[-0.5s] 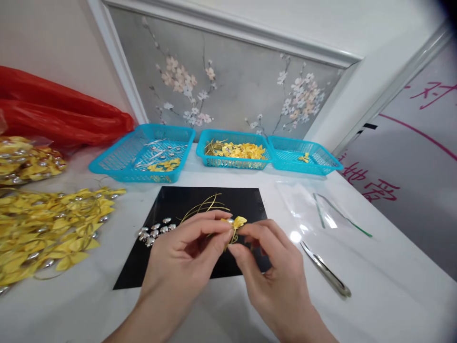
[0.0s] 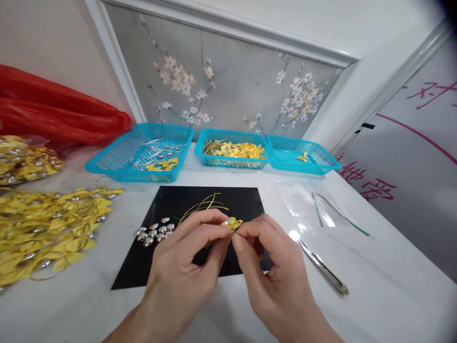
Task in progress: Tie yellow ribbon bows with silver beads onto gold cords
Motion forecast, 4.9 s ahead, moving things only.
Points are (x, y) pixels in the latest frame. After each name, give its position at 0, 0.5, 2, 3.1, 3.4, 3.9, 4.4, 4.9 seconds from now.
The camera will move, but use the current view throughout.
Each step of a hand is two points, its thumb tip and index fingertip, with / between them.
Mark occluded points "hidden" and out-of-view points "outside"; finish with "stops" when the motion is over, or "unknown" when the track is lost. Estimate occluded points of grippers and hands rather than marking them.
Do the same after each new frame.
yellow ribbon bow with silver bead: (233, 225) (231, 221) (232, 222) (235, 224) (236, 225) (237, 227) (235, 223) (230, 244)
gold cord: (233, 234) (232, 246) (231, 250) (230, 247) (231, 251) (233, 247) (228, 243) (230, 254)
left hand: (221, 234)/(237, 236) (229, 224)/(224, 224) (239, 230)/(226, 227) (237, 233)/(227, 235) (239, 232)/(228, 228) (243, 237)/(234, 234) (237, 227)/(228, 231) (239, 245)/(233, 240)
right hand: (242, 238)/(234, 250) (250, 243)/(239, 245) (257, 231)/(232, 231) (249, 229)/(239, 239) (252, 229)/(237, 237) (254, 226)/(247, 225) (259, 238)/(242, 226) (239, 226)/(229, 242)

